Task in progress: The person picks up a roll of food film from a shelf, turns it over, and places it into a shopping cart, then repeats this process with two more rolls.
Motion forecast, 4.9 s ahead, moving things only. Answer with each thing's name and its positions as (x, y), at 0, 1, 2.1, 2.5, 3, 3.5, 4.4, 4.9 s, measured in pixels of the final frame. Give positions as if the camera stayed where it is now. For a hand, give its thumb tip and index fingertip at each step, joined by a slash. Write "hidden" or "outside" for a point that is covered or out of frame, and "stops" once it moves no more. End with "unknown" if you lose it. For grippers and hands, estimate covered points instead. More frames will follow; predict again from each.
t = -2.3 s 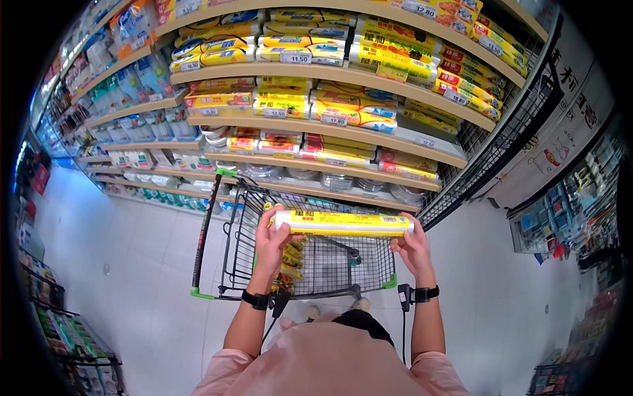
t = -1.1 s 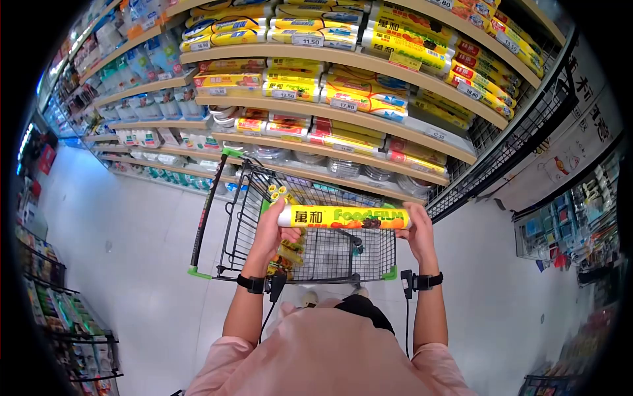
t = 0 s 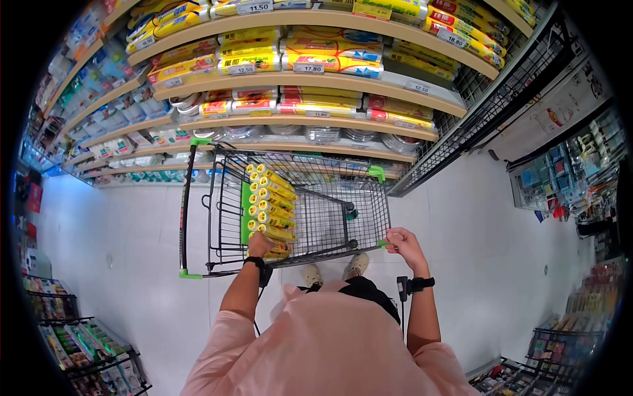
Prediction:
yellow food film roll: (422, 66) (422, 66) (422, 66) (418, 66) (418, 74) (450, 85) (442, 163) (442, 169)
left hand: (272, 245)/(263, 239) (286, 228)/(286, 223) (391, 194)/(392, 189) (382, 199)/(382, 195) (390, 191)/(389, 187) (397, 177)/(395, 175) (415, 147)/(411, 143) (418, 158)/(413, 152)
right hand: (389, 234)/(387, 233) (393, 223)/(390, 224) (447, 90)/(450, 81) (442, 82)/(439, 83) (449, 89)/(445, 87) (474, 94)/(474, 94) (487, 165)/(474, 164) (479, 174)/(471, 169)

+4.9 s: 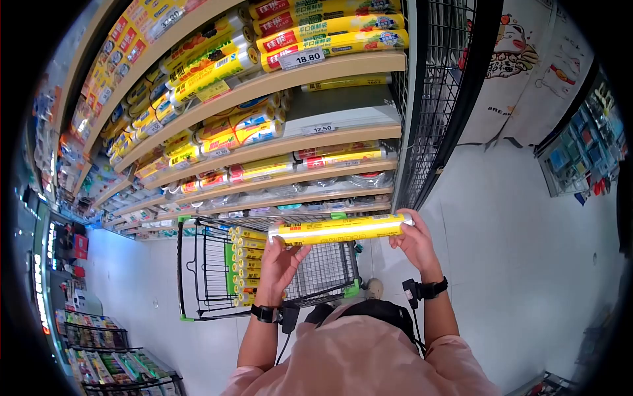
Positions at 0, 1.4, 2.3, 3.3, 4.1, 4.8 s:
yellow food film roll: (341, 230) (238, 265) (214, 263) (210, 258) (225, 266) (207, 253)
left hand: (274, 238)/(284, 226) (202, 265)/(206, 251) (186, 272)/(187, 256) (187, 267)/(189, 251) (191, 293)/(187, 268) (180, 253)/(188, 249)
right hand: (406, 221)/(397, 214) (281, 277)/(286, 259) (252, 264)/(260, 245) (244, 262)/(252, 235) (261, 274)/(262, 256) (240, 261)/(242, 240)

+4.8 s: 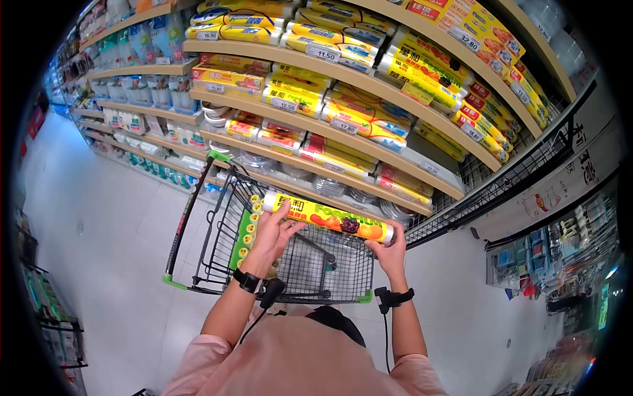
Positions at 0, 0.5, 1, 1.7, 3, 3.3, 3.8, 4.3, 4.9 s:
yellow food film roll: (328, 218) (334, 223) (319, 239) (263, 280) (260, 284) (261, 284) (262, 284) (256, 285) (260, 289)
left hand: (286, 201)/(291, 201) (272, 207)/(286, 213) (275, 230)/(272, 223) (262, 282)/(253, 269) (259, 283)/(248, 265) (264, 284)/(255, 264) (262, 284)/(263, 275) (258, 284)/(259, 274) (257, 262)/(255, 261)
right hand: (367, 240)/(383, 222) (383, 242)/(392, 220) (371, 248)/(373, 236) (370, 280)/(368, 276) (368, 280)/(366, 275) (373, 281)/(372, 276) (375, 278)/(373, 273) (372, 275)/(370, 271) (378, 274)/(378, 272)

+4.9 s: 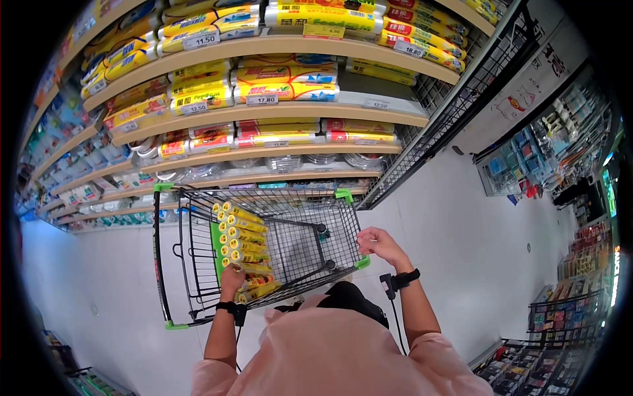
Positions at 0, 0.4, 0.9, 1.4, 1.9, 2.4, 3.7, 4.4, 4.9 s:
yellow food film roll: (382, 73) (382, 73) (382, 73) (382, 73) (383, 75) (376, 81) (394, 94) (381, 160) (398, 159)
left hand: (241, 271)/(239, 270) (282, 239)/(280, 227) (369, 156)/(366, 149) (395, 112)/(390, 102) (372, 141)/(367, 129) (371, 151)/(366, 142) (382, 155)/(375, 147) (387, 153)/(382, 152) (404, 149)/(403, 154)
right hand: (359, 241)/(358, 238) (374, 214)/(373, 212) (423, 142)/(421, 137) (422, 92)/(418, 89) (405, 70)/(405, 65) (396, 78)/(395, 82) (423, 105)/(424, 100) (427, 164)/(421, 150) (445, 158)/(435, 155)

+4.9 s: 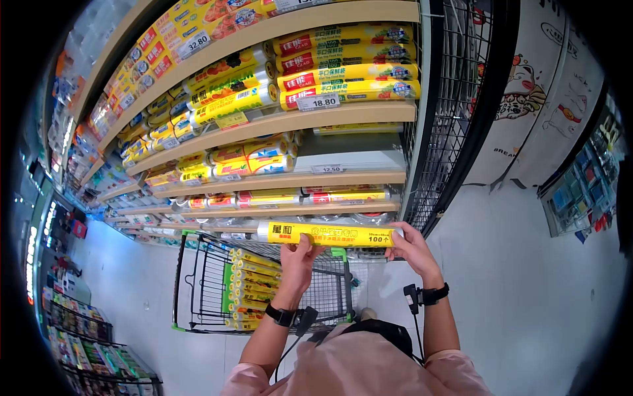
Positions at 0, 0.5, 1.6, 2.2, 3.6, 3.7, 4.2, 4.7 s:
yellow food film roll: (330, 235) (343, 236) (344, 232) (352, 240) (355, 239) (356, 240) (351, 242) (334, 250)
left hand: (302, 233)/(309, 237) (317, 247)/(316, 229) (285, 236)/(302, 230) (292, 236)/(308, 232) (306, 246)/(301, 229) (308, 246)/(302, 229) (290, 243)/(295, 236) (273, 254)/(276, 247)
right hand: (393, 233)/(386, 227) (406, 235)/(402, 225) (402, 231)/(401, 220) (408, 240)/(409, 223) (413, 229)/(410, 220) (414, 229)/(410, 220) (406, 230)/(404, 220) (383, 240)/(381, 231)

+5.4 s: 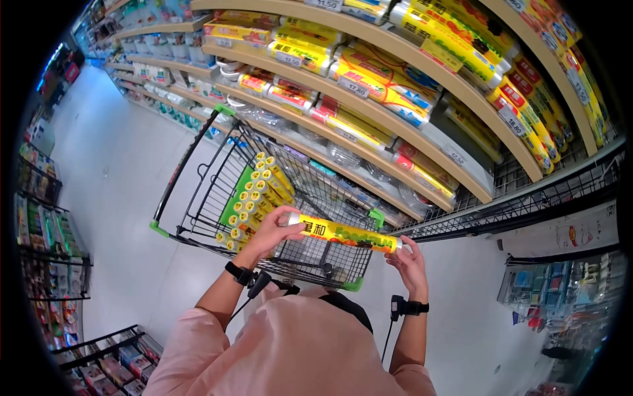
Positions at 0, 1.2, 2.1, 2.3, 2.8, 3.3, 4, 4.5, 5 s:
yellow food film roll: (344, 235) (256, 242) (264, 240) stops
yellow food film roll: (473, 128) (473, 128) (473, 128) (473, 128) (473, 128) (473, 128) (467, 133) (459, 135) (471, 146)
left hand: (301, 226)/(301, 213) (249, 244)/(250, 234) (258, 227)/(252, 227) (266, 208)/(269, 224) (341, 199)/(341, 210) (444, 183)/(441, 181) (463, 141)/(464, 123) (449, 133)/(456, 118) (460, 148)/(461, 126)
right hand: (399, 248)/(401, 236) (371, 264)/(368, 260) (382, 255)/(377, 254) (386, 253)/(381, 251) (420, 262)/(413, 261) (457, 245)/(451, 244) (476, 208)/(488, 193) (472, 216)/(480, 206) (468, 221)/(473, 214)

